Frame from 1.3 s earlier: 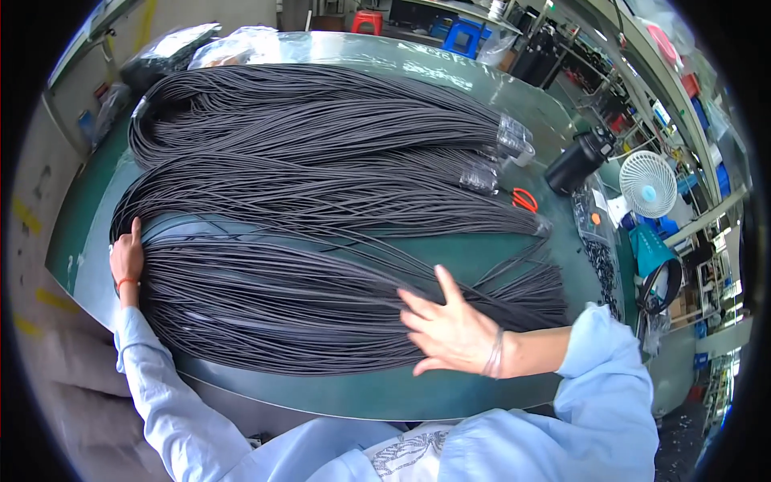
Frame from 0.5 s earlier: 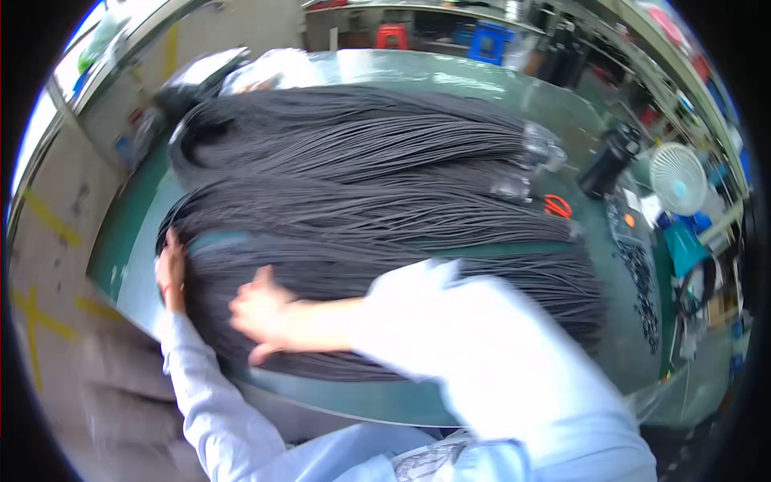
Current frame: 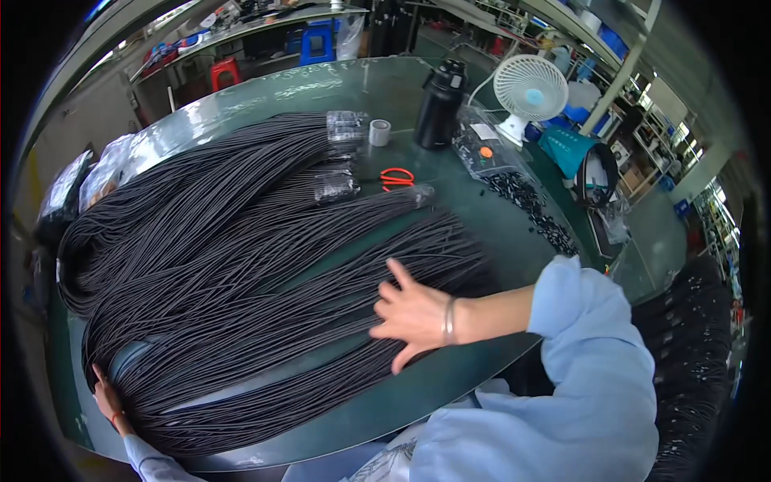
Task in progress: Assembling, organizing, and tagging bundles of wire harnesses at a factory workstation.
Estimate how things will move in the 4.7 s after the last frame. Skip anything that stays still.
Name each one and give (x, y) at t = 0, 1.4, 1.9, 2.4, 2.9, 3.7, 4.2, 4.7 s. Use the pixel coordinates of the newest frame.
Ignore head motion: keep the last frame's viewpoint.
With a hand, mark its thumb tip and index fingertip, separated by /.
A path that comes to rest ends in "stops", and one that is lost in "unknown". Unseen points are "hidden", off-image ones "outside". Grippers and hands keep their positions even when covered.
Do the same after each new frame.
bunch of black cables: (325, 383) (409, 356) (427, 337) (441, 330) (411, 292) (443, 276) stops
bundle of long black cables: (295, 317) (317, 320) (297, 266) (355, 260) stops
small pile of black plastic sleeves: (554, 231) (554, 231) (554, 231) (554, 231) (539, 232) (532, 238) (536, 240) (541, 263)
left hand: (102, 378)/(92, 362) (445, 261)/(434, 226) (405, 221)/(399, 189) (456, 363)/(453, 294) (428, 300)/(422, 276) (476, 272)/(463, 276) (479, 277)/(465, 278) (478, 279)/(462, 279)
right hand: (398, 370)/(382, 329) (423, 386)/(410, 325) (452, 358)/(443, 303) (551, 263)/(575, 231) (552, 228)/(557, 213) (528, 177)/(520, 173) (542, 224)/(539, 217) (541, 256)/(536, 249)

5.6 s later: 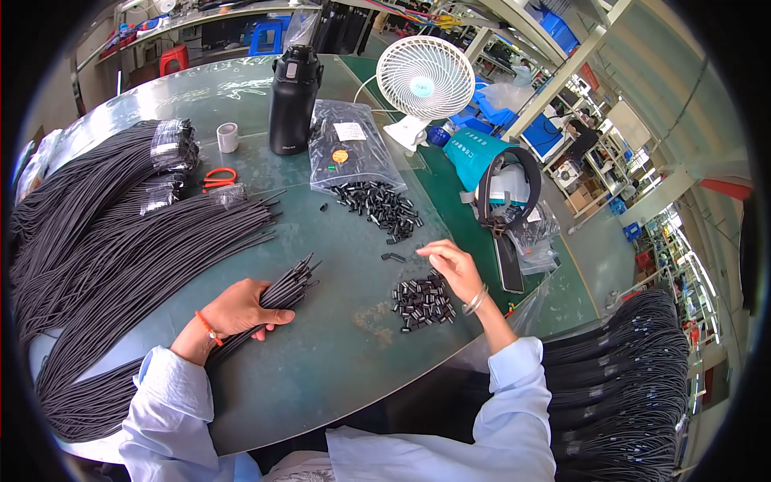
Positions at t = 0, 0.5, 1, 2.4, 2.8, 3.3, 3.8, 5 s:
small pile of black plastic sleeves: (423, 301) (423, 301) (421, 311) (416, 309) (404, 315) (431, 321) (408, 309) (403, 300)
right hand: (427, 262)/(417, 257) (409, 266)/(398, 262) (432, 280)/(416, 275) (412, 273)/(405, 263) (397, 310)/(383, 278) (370, 372)/(354, 320) (395, 326)/(450, 273) (342, 147)/(353, 135)

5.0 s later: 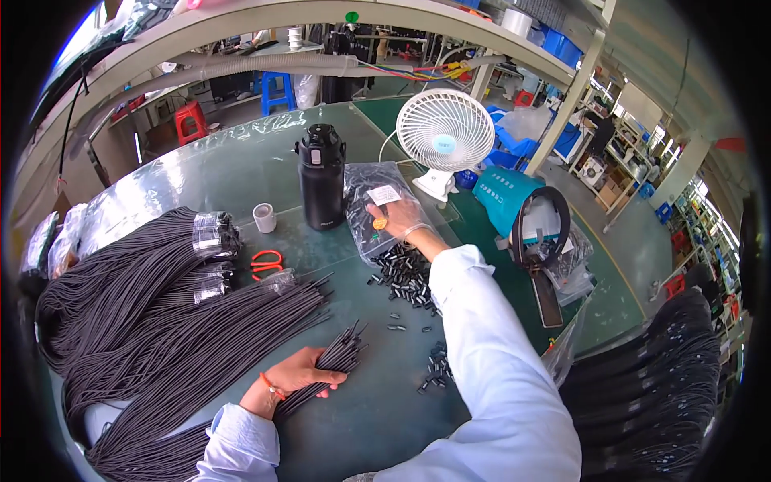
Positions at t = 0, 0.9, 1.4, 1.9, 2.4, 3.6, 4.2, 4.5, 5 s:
right hand: (376, 207)/(384, 192) (403, 311)/(398, 293) (395, 344)/(388, 335) (372, 369)/(371, 363) (374, 342)/(369, 336) (434, 342)/(428, 334) (388, 350)/(386, 343) (373, 363)/(370, 355) (350, 401)/(349, 400)

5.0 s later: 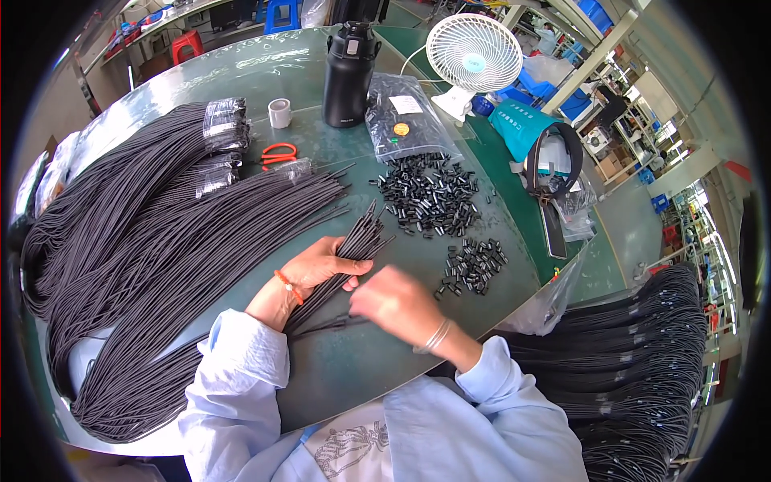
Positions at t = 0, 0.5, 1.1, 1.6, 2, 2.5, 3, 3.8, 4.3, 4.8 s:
bunch of black cables: (337, 270) (338, 273) (337, 270) (338, 272) (339, 274) (321, 272) (328, 257) (321, 268) (328, 270) (313, 263)
left hand: (371, 269)/(370, 266) (370, 275)/(369, 269) (371, 271)/(371, 267) (371, 279)/(367, 269) (372, 282)/(370, 269) (345, 278)/(344, 261) (355, 259)/(344, 260) (347, 264)/(345, 255) (357, 269)/(356, 261) (335, 258)/(336, 247)
right hand: (364, 305)/(363, 304) (393, 266)/(396, 258) (408, 254)/(411, 253) (444, 239)/(447, 232) (414, 256)/(412, 247) (370, 265)/(368, 259) (329, 295)/(336, 294) (395, 236)/(400, 231) (416, 231)/(415, 226) (378, 239)/(375, 227)

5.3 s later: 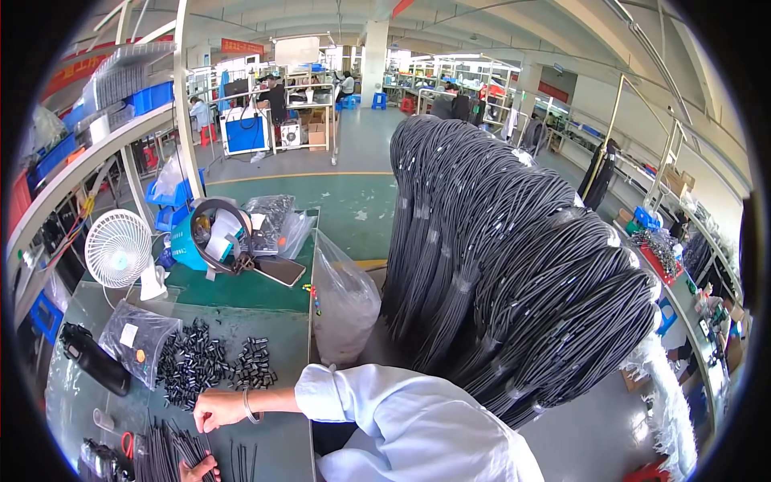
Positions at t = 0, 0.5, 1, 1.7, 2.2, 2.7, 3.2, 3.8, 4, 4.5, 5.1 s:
left hand: (206, 457)/(213, 456) (202, 453)/(210, 459) (208, 457)/(212, 461) (217, 459)/(210, 453) (217, 454)/(214, 449) (217, 454)/(215, 449) (217, 451)/(219, 449) (221, 453)/(218, 449) (216, 452)/(215, 450) (220, 453)/(219, 449) (213, 451)/(216, 448)
right hand: (209, 430)/(202, 428) (219, 460)/(215, 454) (214, 414)/(214, 409) (219, 413)/(212, 411) (210, 418)/(206, 415) (229, 451)/(223, 449) (220, 398)/(217, 394) (228, 442)/(220, 438) (239, 474)/(238, 472) (226, 410)/(218, 404) (225, 451)/(223, 451)

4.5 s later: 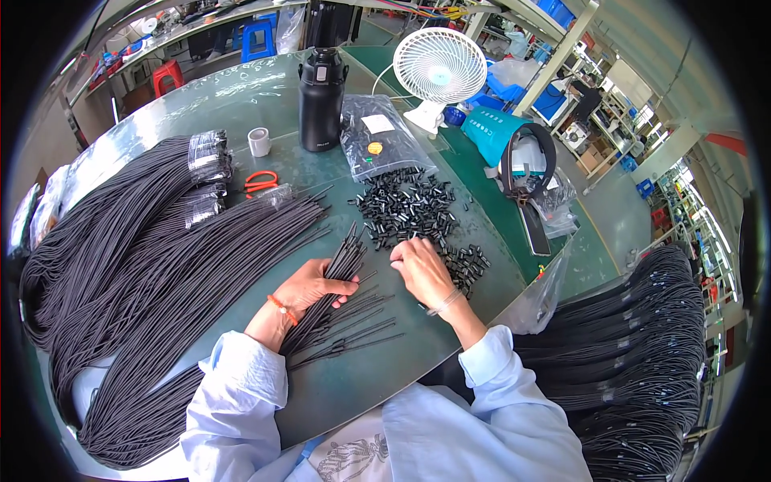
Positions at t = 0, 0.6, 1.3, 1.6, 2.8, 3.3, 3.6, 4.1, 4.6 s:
left hand: (357, 288)/(356, 284) (356, 281)/(356, 280) (356, 289)/(355, 281) (358, 286)/(362, 277) (338, 287)/(337, 278) (357, 289)/(357, 279) (358, 290)/(359, 282) (357, 285)/(357, 282) (358, 292)/(356, 285)
right hand: (394, 265)/(396, 254) (361, 292)/(359, 289) (376, 270)/(373, 269) (371, 281)/(377, 271) (374, 264)/(376, 260) (383, 274)/(378, 262) (378, 279)/(371, 272) (396, 260)/(402, 257) (373, 288)/(374, 281)

